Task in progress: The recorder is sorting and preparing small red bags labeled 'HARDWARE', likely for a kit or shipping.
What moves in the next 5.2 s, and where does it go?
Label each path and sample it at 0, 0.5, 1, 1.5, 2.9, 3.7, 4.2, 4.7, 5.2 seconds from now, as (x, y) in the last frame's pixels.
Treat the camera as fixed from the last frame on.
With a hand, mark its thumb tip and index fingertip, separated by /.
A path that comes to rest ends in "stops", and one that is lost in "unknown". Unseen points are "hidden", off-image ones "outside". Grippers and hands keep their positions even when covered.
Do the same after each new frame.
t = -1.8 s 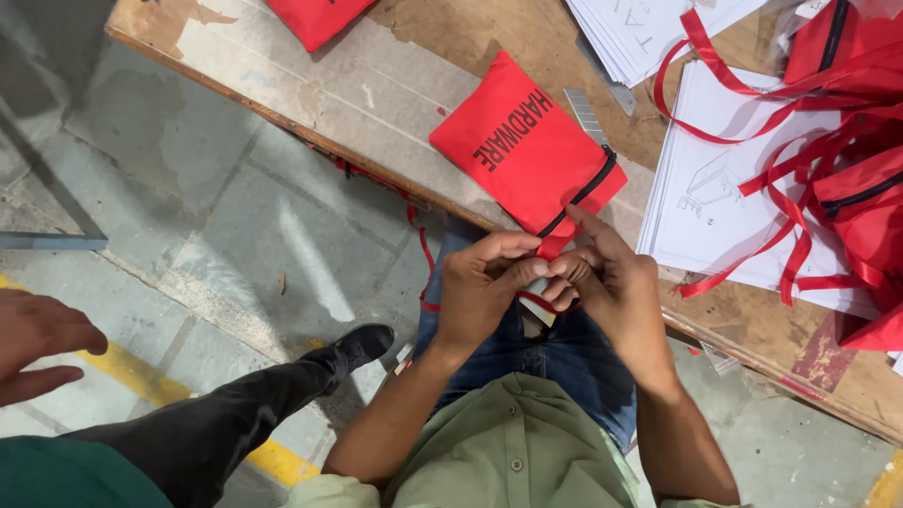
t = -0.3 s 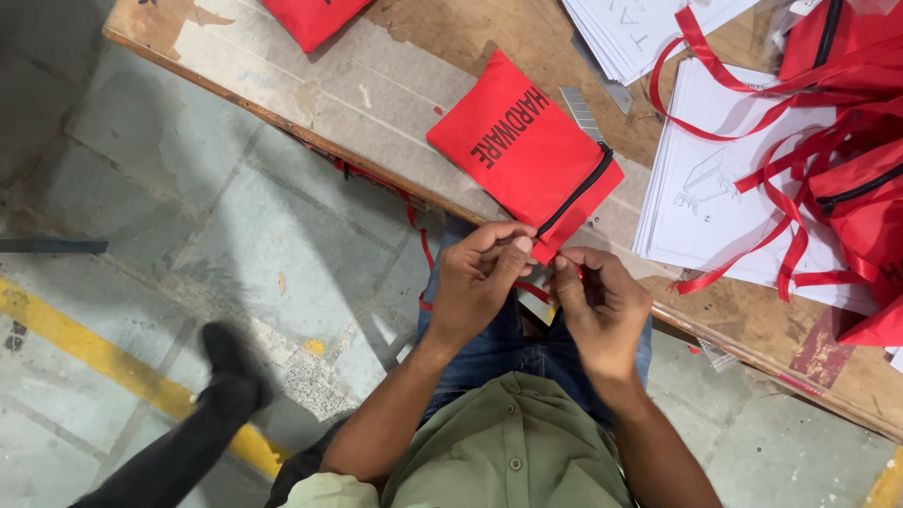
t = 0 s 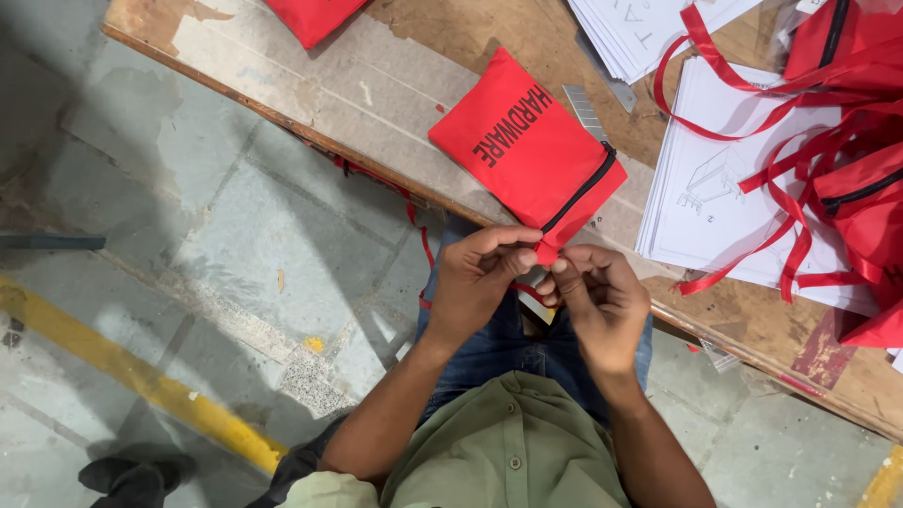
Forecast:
red HARDWARE pouch: (528, 144) (527, 142) (531, 133) (520, 130) (495, 113) (521, 126) (605, 118) (532, 175) (592, 214)
long red ribbon: (528, 292) (530, 285) (523, 286) (522, 232) (360, 175) (405, 228) (443, 178) (432, 218) (634, 53)
left hand: (531, 252)/(538, 233) (527, 243)/(527, 239) (503, 236)/(508, 238) (512, 236)/(520, 224) outside outside outside (655, 58)/(638, 73) (603, 95)/(646, 40)
right hand: (562, 267)/(567, 251) (560, 267)/(565, 244) (536, 277)/(541, 263) (521, 267)/(527, 210) outside (635, 7)/outside (700, 15)/outside outside (668, 14)/(629, 25)

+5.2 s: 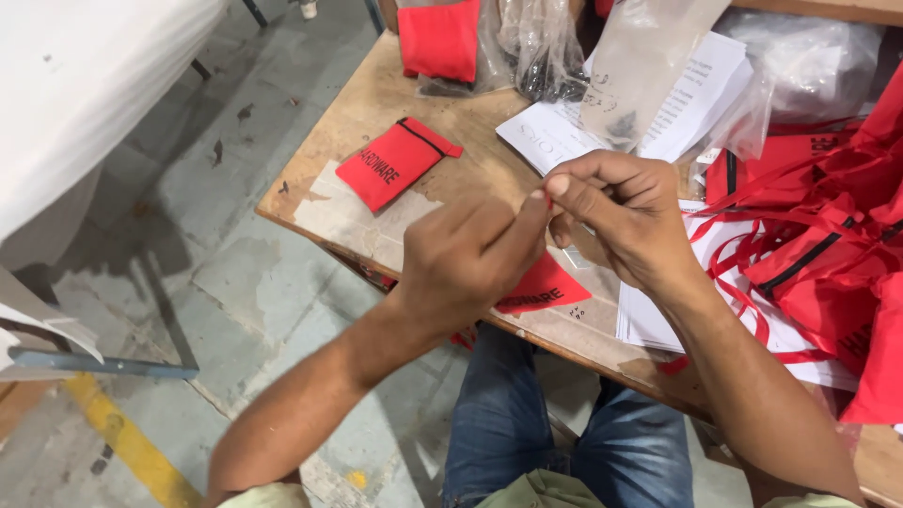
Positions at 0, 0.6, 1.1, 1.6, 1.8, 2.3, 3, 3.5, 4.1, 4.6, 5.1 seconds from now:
red HARDWARE pouch: (543, 285) (543, 269) (529, 255) (519, 268) (523, 271) (523, 263) (537, 266) (536, 291) (543, 286) stops
long red ribbon: (547, 200) (519, 210) (543, 213) (567, 215) (561, 225) (556, 206) (545, 219) (564, 238) (556, 227) (568, 240) (578, 244)
left hand: (533, 219)/(543, 193) (525, 216)/(526, 212) (528, 213)/(542, 210) (545, 219)/(557, 222) (551, 222)/(560, 226) (544, 210)/(567, 209) (552, 224)/(549, 205) (557, 237)/(556, 211) (561, 225)/(555, 210) (566, 240)/(575, 237) (567, 232)/(578, 238)
right hand: (563, 184)/(548, 189) (539, 236)/(542, 228) (560, 225)/(556, 204) (570, 232)/(579, 189) (586, 204)/(586, 200) (579, 239)/(558, 216) (561, 199)/(558, 195) (580, 213)/(568, 205) (583, 227)/(578, 204) (583, 241)/(588, 232) (592, 251)/(596, 231)

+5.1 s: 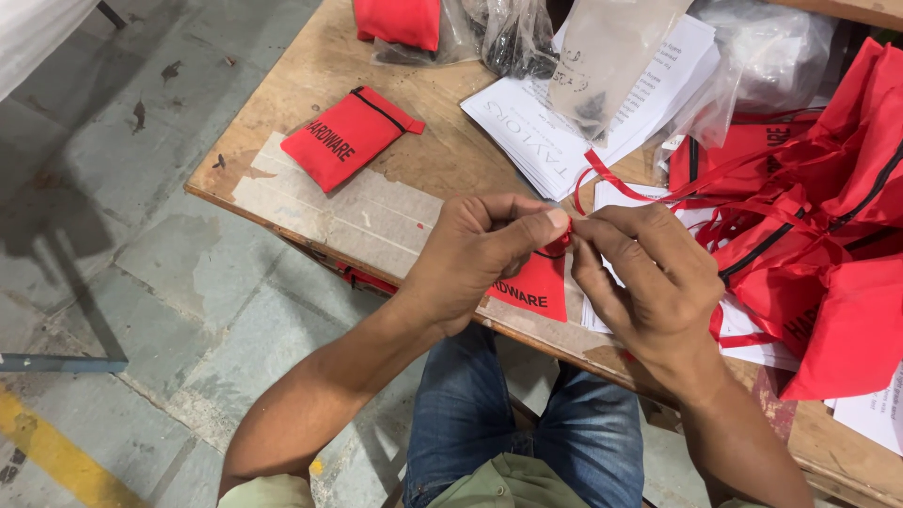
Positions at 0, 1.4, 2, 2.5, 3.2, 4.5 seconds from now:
red HARDWARE pouch: (536, 279) (498, 117) (445, 140) stops
long red ribbon: (564, 234) (490, 258) (495, 270) (484, 282) (494, 281) (492, 289)
snap-off cutter blade: hidden (513, 244) (527, 226) (507, 279) (536, 260) (536, 260)
snap-off cutter blade: hidden (546, 203) (546, 203) (546, 203) (541, 240) hidden
left hand: (554, 221)/(562, 227) (444, 356)/(450, 347) (491, 361)/(501, 349) (485, 365)/(495, 353) (491, 368)/(501, 359) (488, 374)/(494, 363)
right hand: (579, 242)/(586, 222) (546, 64)/(544, 63) (538, 293)/(558, 238) (515, 344)/(537, 289) (543, 313)/(574, 265) (764, 59)/(782, 59)

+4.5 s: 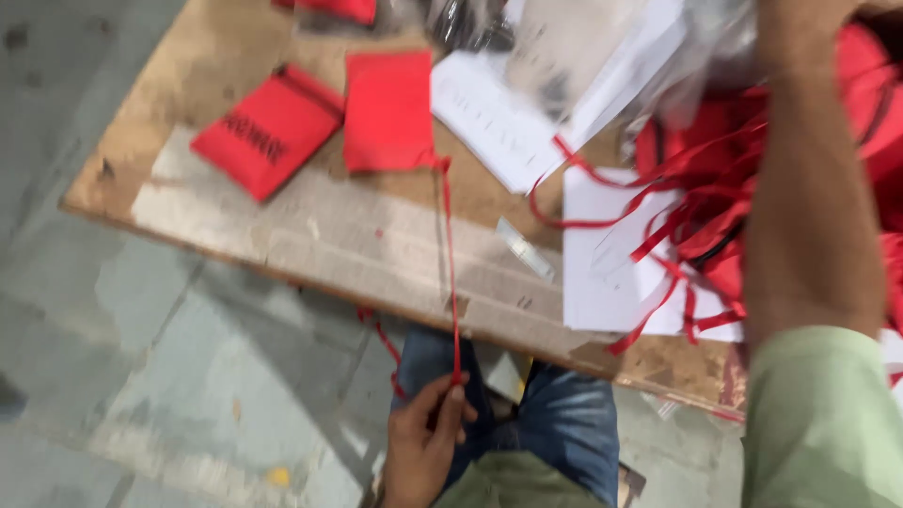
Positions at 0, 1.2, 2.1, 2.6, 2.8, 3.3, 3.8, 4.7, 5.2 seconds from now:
red HARDWARE pouch: (388, 110) (388, 110) (388, 110) (388, 110) (388, 110) (388, 110) (388, 110) (373, 90) hidden
long red ribbon: (453, 296) (455, 314) (492, 316) (483, 312) (484, 309) (492, 310) (504, 316) (458, 449) (487, 419)
snap-off cutter blade: (525, 250) (482, 320) (494, 371) (518, 357) (520, 354) (515, 324) hidden hidden (520, 223)
left hand: (459, 392)/(464, 377) (464, 410)/(474, 392) (494, 387)/(485, 336) (493, 337)/(502, 344) (495, 336)/(499, 348) (518, 369)/(527, 355) (481, 331)/(496, 278) (446, 468)/(461, 408) (482, 449)/(491, 391)
right hand: (732, 30)/(751, 29) (534, 365)/(519, 328) (537, 365)/(548, 391) (537, 359)/(529, 380) (545, 369)/(530, 386) (555, 343)/(563, 375) (697, 370)/(700, 399) (417, 101)/(422, 80) outside

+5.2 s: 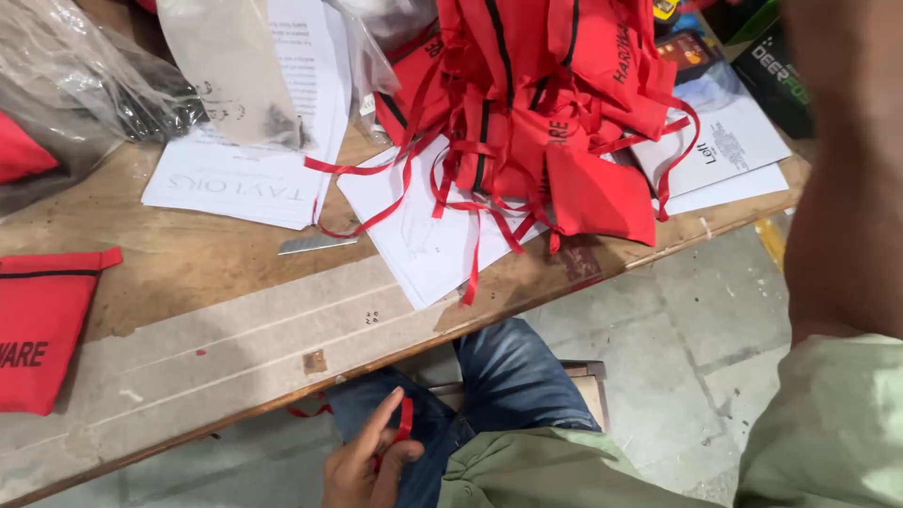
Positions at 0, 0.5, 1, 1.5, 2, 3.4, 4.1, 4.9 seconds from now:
red HARDWARE pouch: (35, 332) (35, 332) (35, 332) (35, 332) (35, 332) (35, 332) (64, 332) (145, 388)
long red ribbon: (404, 421) (367, 414) (318, 405) (336, 401) (355, 397) (316, 426) (363, 357) (242, 395)
left hand: (415, 447)/(392, 395) (353, 431)/(350, 413) (332, 426)/(262, 418) (325, 437)/(314, 435) (325, 420)/(315, 427) (255, 351)/(252, 346) (55, 278)/(48, 264) (128, 390)/(94, 378)
right hand: (640, 23)/(645, 22) (532, 197)/(534, 166) (325, 404)/(310, 411) (360, 419)/(371, 423) (348, 412)/(329, 403) (345, 373)/(337, 368) (358, 346)/(349, 342) (272, 366)/(262, 357)

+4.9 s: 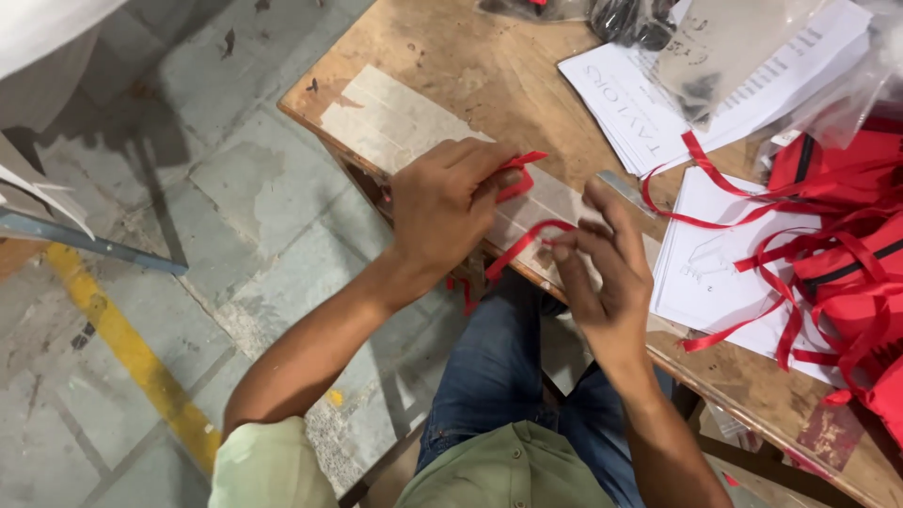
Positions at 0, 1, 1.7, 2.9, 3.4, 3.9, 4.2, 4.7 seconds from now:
red HARDWARE pouch: (508, 181) (549, 166) (549, 175) (552, 174) (533, 172) (514, 178) (512, 179) (486, 188)
long red ribbon: (525, 243) (530, 256) (541, 249) (557, 244) (545, 240) (531, 250) (526, 253) (535, 249)
left hand: (506, 173)/(510, 148) (545, 173)/(556, 136) (542, 163)/(558, 144) (537, 150)/(538, 140) (531, 154)/(533, 134) (536, 160)/(545, 125) (545, 156)/(546, 140) (557, 155)/(558, 136)
right hand: (559, 246)/(561, 235) (539, 220)/(541, 208) (574, 204)/(568, 193) (565, 165)/(558, 153) (556, 164)/(566, 132) (552, 172)/(571, 128) (547, 178)/(568, 135) (547, 177)/(553, 150)

